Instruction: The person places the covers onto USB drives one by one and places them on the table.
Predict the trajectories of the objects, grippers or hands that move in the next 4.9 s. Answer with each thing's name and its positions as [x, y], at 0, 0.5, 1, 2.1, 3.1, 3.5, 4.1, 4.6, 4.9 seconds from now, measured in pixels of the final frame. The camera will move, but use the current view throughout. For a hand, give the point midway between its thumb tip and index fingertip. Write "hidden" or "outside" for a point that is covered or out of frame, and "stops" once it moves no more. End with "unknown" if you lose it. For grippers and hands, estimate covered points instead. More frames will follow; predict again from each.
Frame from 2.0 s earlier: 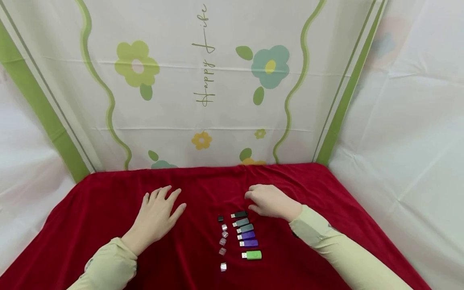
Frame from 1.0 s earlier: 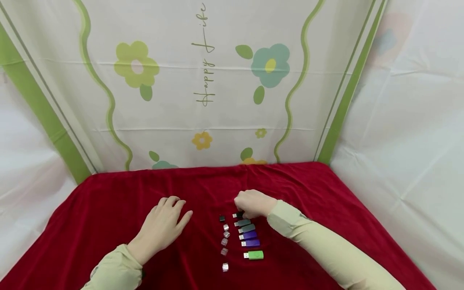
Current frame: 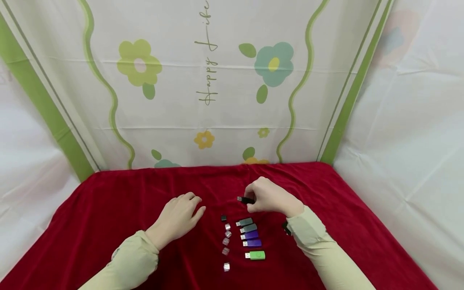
black USB cap: [224, 218] [224, 218] [224, 218] [226, 216] [227, 217] [222, 208] [226, 194] stops
left hand: [200, 207] [215, 210] [222, 215] [225, 220] [224, 221] [222, 213] [227, 200] stops

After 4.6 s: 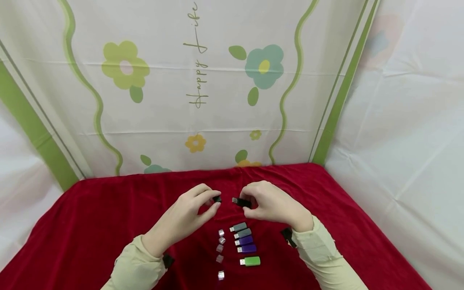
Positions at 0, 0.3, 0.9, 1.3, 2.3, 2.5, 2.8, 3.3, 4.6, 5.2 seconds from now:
black USB drive: [242, 202] [241, 203] [239, 204] [239, 206] [237, 210] [237, 211] [237, 212] [237, 212] [235, 208] [234, 208]
black USB cap: [218, 199] [217, 200] [219, 203] [220, 205] [223, 209] [224, 210] [225, 212] [225, 212] [225, 208] [225, 208]
left hand: [219, 204] [218, 205] [221, 207] [221, 209] [224, 214] stops
right hand: [246, 209] [244, 210] [242, 211] [241, 212] [238, 215] [238, 216] [238, 218] [238, 218] [236, 214] [235, 213]

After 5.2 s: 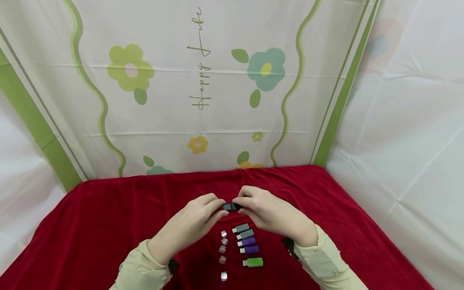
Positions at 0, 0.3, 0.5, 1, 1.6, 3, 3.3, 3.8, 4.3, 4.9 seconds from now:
black USB drive: [236, 207] [237, 207] [237, 207] [237, 208] [239, 209] [235, 219] stops
black USB cap: [228, 207] [228, 207] [228, 207] [228, 208] [231, 210] [229, 220] stops
left hand: [225, 215] [226, 216] [226, 216] [225, 216] [209, 228] [203, 240] [211, 234] [210, 237] stops
right hand: [237, 212] [237, 212] [237, 213] [237, 213] [241, 215] [236, 216] [240, 222] [242, 226] stops

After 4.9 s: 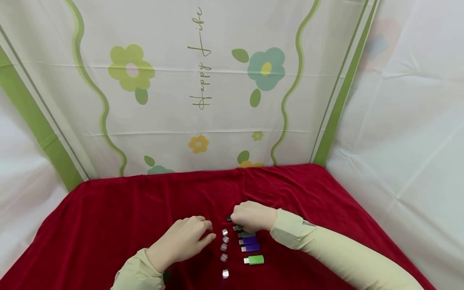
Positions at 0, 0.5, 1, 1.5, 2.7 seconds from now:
gray USB drive: [240, 228] [238, 227] [236, 214] [245, 205] [247, 204]
left hand: [211, 239] [211, 239] [210, 238] [212, 235] [220, 231]
right hand: [244, 227] [243, 228] [241, 219] [248, 211] [249, 210]

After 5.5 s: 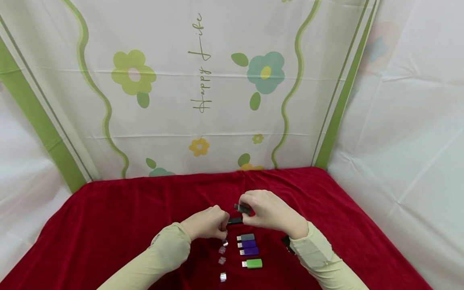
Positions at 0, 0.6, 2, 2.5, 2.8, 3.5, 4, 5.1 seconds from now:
gray USB drive: [244, 209] [244, 209] [235, 218] [232, 221] [233, 223] [233, 226] [233, 219] [231, 210]
clear USB cap: [224, 231] [218, 218] [217, 219] [218, 221] [219, 223] [223, 224] [223, 219] [223, 210]
left hand: [222, 234] [219, 227] [216, 225] [216, 227] [216, 228] [217, 230] [220, 224] [220, 215]
right hand: [247, 215] [247, 215] [238, 225] [237, 229] [239, 229] [240, 233] [236, 224] [231, 215]

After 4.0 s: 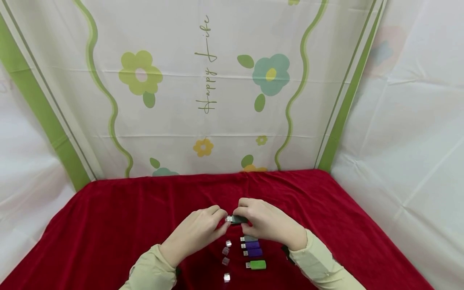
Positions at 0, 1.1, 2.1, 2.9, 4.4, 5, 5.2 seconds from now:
left hand: [225, 224] [226, 216] [225, 219] [225, 225] [218, 228] [215, 231] [214, 233]
right hand: [241, 224] [237, 215] [235, 217] [235, 227] [243, 222] [242, 229] [243, 230]

